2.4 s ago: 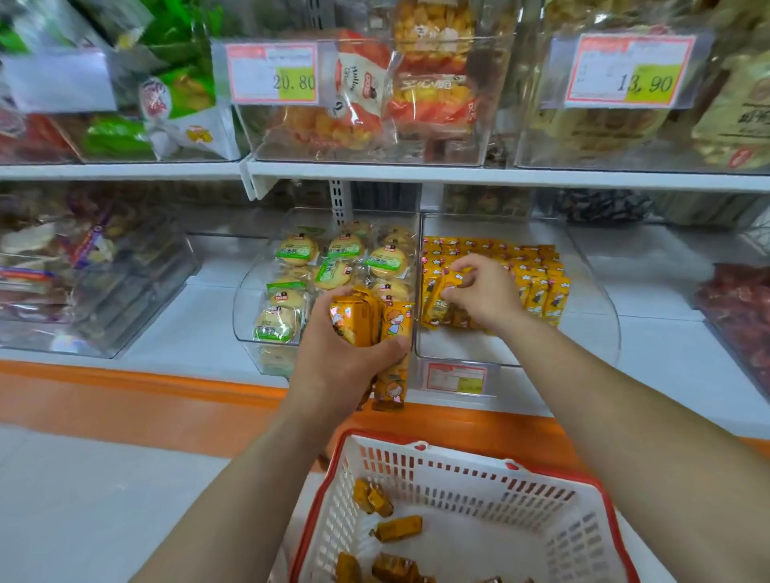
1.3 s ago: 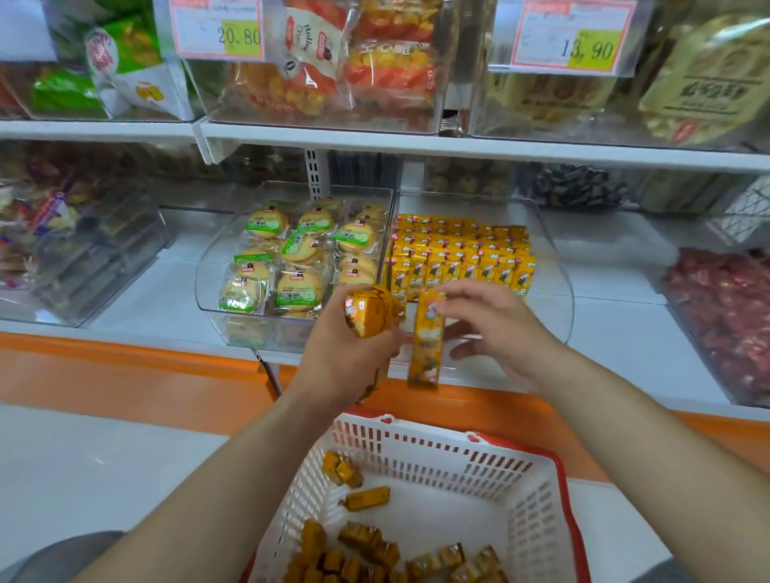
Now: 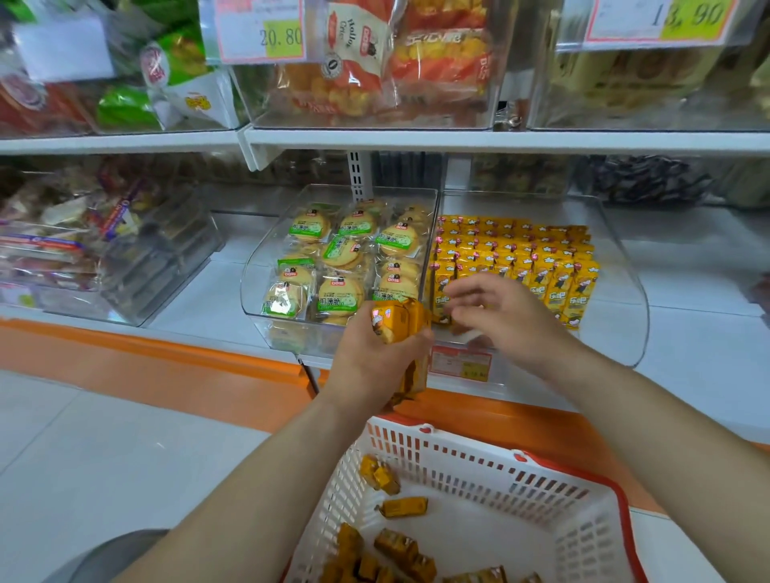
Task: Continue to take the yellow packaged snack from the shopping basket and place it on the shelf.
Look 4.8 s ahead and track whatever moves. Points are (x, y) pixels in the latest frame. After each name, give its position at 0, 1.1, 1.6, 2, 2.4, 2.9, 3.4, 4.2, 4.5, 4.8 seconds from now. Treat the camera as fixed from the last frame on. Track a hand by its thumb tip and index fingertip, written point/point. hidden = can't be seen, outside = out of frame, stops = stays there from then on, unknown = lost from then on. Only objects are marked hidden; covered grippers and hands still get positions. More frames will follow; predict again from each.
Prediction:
yellow snack pack: (415, 343) (471, 331) (474, 339) (500, 290) (487, 294) stops
yellow snack pack: (389, 327) (411, 355) (385, 337) (403, 356) (415, 353) (452, 361) (463, 356) (504, 305) stops
left hand: (433, 322)/(414, 312) (456, 337)/(441, 323) (427, 311)/(417, 307) (425, 344)/(412, 311) (436, 341)/(422, 317) (480, 359)/(451, 316) (473, 345)/(472, 311) (463, 353)/(419, 321) (458, 346)/(421, 306) (464, 379)/(458, 366)
right hand: (453, 305)/(442, 292) (485, 300)/(474, 288) (457, 327)/(442, 291) (500, 294)/(512, 259) (487, 291)/(497, 266) (457, 328)/(440, 304) (481, 308)/(463, 293) (506, 284)/(508, 270) (507, 288)/(518, 262) (513, 339)/(516, 324)

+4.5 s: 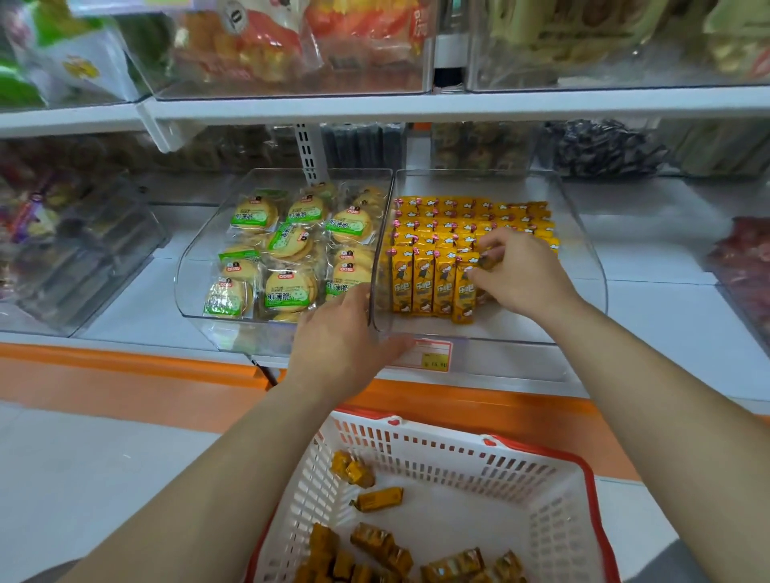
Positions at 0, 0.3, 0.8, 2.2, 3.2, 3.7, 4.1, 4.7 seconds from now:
yellow snack pack: hidden hidden hidden (446, 565) (434, 485) (484, 403) (472, 339) (505, 260)
yellow snack pack: hidden hidden hidden hidden (413, 504) (425, 396) (415, 346) (397, 336)
yellow snack pack: hidden hidden hidden (429, 556) (398, 455) (396, 344) (381, 304) (368, 294)
yellow snack pack: hidden hidden hidden (416, 553) (375, 439) (358, 329) (345, 295) (335, 285)
left hand: (416, 336)/(377, 295) (419, 373)/(413, 360) (397, 520)/(381, 486) (420, 569)/(417, 546) (402, 462)/(403, 458) (429, 376)/(400, 338) (412, 326)/(393, 298) (393, 316)/(372, 293)
right hand: (467, 270)/(478, 242) (470, 327)/(472, 310) (457, 531)/(457, 510) (441, 565)/outside (426, 466)/(417, 463) (464, 387)/(445, 364) (458, 342)/(474, 293) (506, 257)/(521, 223)

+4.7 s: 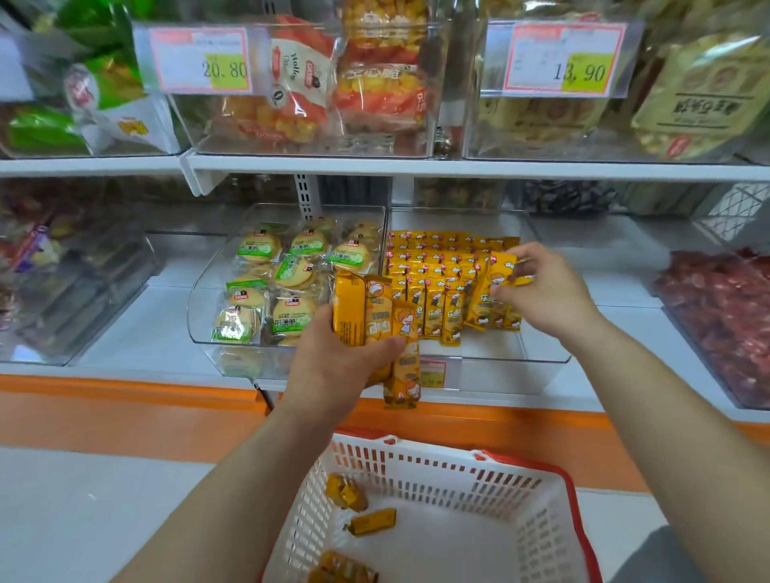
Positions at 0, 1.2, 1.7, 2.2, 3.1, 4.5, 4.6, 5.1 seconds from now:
yellow snack pack: (490, 290) (479, 320) stops
yellow snack pack: (403, 355) (425, 360) (512, 295) (491, 312) hidden (493, 317) stops
yellow snack pack: (378, 319) (397, 330) (408, 342) (414, 351) (458, 357) (523, 302) (519, 310) (521, 313)
yellow snack pack: (349, 311) (366, 324) (379, 332) (387, 337) (422, 349) (420, 353) (420, 351) (450, 359)
left hand: (400, 338)/(380, 318) (422, 344)/(411, 323) (428, 354)/(414, 340) (433, 362)/(417, 342) (467, 376)/(452, 349) (434, 355)/(423, 331) (438, 358)/(420, 332) (479, 383)/(448, 336)
right hand: (489, 287)/(500, 258) (421, 338)/(417, 305) (518, 299)/(521, 273) (500, 303)/(491, 286) (457, 337)/(453, 312) (531, 293)/(522, 274) (529, 293)/(517, 270) (467, 324)/(455, 311)

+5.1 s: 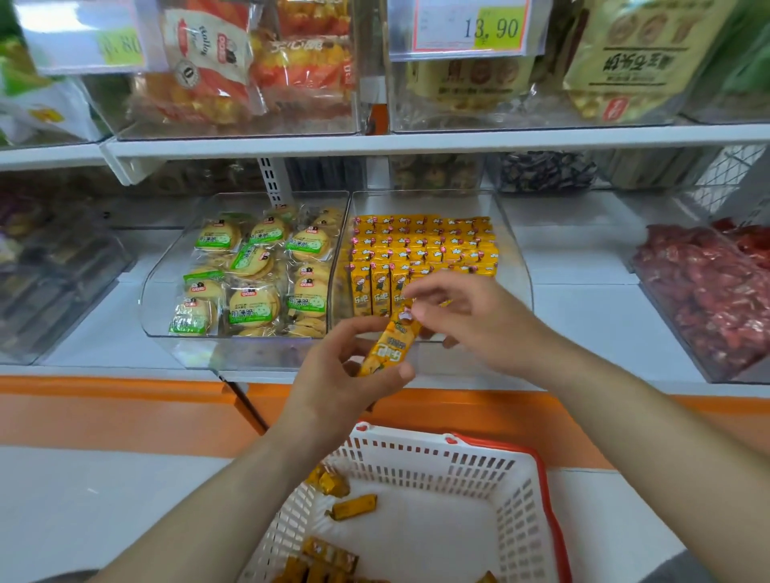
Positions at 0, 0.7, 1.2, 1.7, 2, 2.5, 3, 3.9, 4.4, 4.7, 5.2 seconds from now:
yellow snack pack: (391, 345) (457, 276) (468, 269) (476, 259) (478, 280) (506, 268) (526, 227) (484, 243) (470, 282) stops
left hand: (414, 369)/(393, 321) (465, 279)/(425, 253) (458, 272)/(453, 245) (476, 274)/(472, 241) (472, 286)/(473, 257) (497, 278)/(495, 234) (462, 294)/(460, 256) (455, 288)/(447, 258) (454, 293)/(446, 260) (452, 304)/(445, 239) (442, 312)/(450, 234)
right hand: (410, 308)/(399, 295) (532, 298)/(551, 255) (511, 317)/(516, 264) (510, 316)/(514, 264) (510, 313)/(513, 263) (529, 250)/(529, 203) (530, 222)/(547, 210) (485, 239)/(487, 217) (474, 267)/(469, 256) (483, 251)/(490, 216) (482, 308)/(517, 238)

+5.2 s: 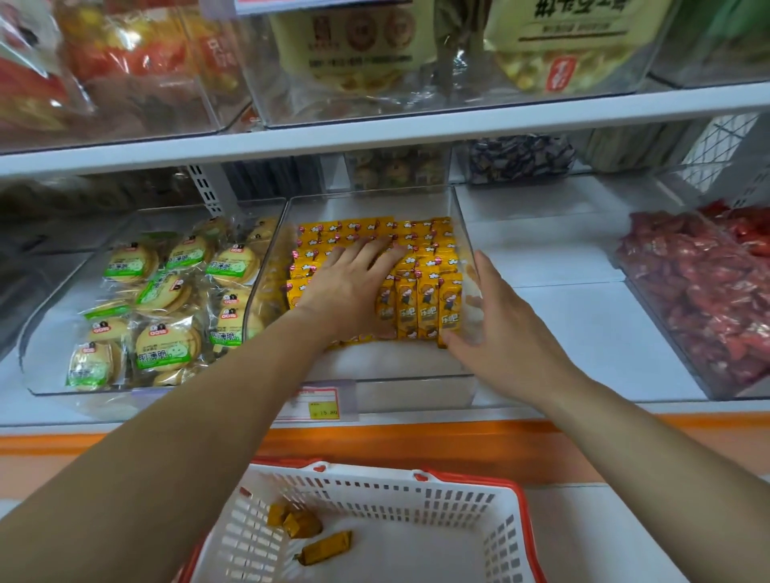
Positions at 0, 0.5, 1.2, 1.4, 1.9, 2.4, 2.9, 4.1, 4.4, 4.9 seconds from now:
yellow snack pack: hidden hidden hidden hidden hidden outside outside (368, 533) (343, 564) (337, 427)
yellow snack pack: hidden hidden hidden hidden hidden hidden hidden (304, 533) (297, 563) (299, 441)
yellow snack pack: (325, 548) (325, 548) (325, 548) (325, 548) (325, 548) outside outside outside outside (197, 464)
yellow snack pack: hidden hidden hidden hidden hidden hidden hidden (344, 545) outside (324, 479)
left hand: (398, 331)/(402, 240) (452, 322)/(448, 240) (335, 516)/(336, 495) (322, 569)/(314, 540) (341, 557)/(333, 509) outside/(316, 568) outside/(323, 574) (285, 494)/(301, 484) (284, 509)/(310, 498) (293, 425)/(309, 410)
right hand: (434, 331)/(470, 245) (440, 329)/(462, 244) (396, 461)/(392, 417) (379, 562)/(387, 531) outside outside outside (368, 570)/(333, 522) (277, 553)/(292, 504) (296, 427)/(308, 399)

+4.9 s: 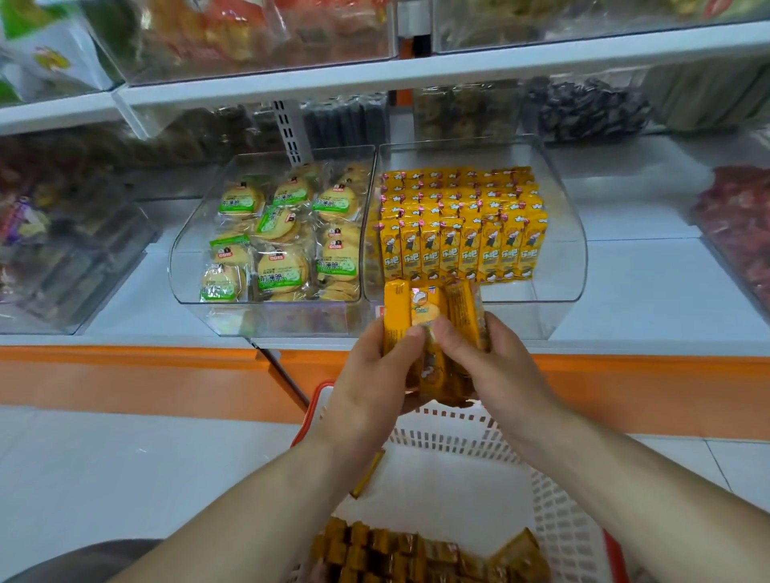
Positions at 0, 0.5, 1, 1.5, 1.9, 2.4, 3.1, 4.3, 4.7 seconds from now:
yellow snack pack: (466, 325) (487, 314) (459, 277) (392, 255) (384, 266) stops
yellow snack pack: (428, 337) (417, 331) (337, 284) (290, 273) (282, 273) (395, 309) (446, 280) (410, 266) (407, 267)
yellow snack pack: (397, 319) (372, 315) (236, 253) (151, 250) (134, 249) (296, 283) (287, 271) (221, 260) (228, 263)
yellow snack pack: (451, 367) (433, 363) (318, 289) (269, 264) (264, 268) (378, 300) (361, 301) (330, 291) (337, 297)
left hand: (424, 323)/(434, 314) (425, 319)/(429, 321) (341, 268)/(346, 270) (286, 261)/(297, 260) (278, 258)/(290, 262) (414, 300)/(397, 285) (363, 279)/(358, 275) (327, 268)/(321, 264) (338, 274)/(331, 266)
right hand: (439, 318)/(428, 308) (457, 304)/(464, 297) (449, 255)/(467, 252) (387, 252)/(396, 224) (402, 251)/(407, 228) (405, 266)/(400, 247) (471, 268)/(472, 256) (414, 259)/(417, 237) (429, 251)/(437, 231)

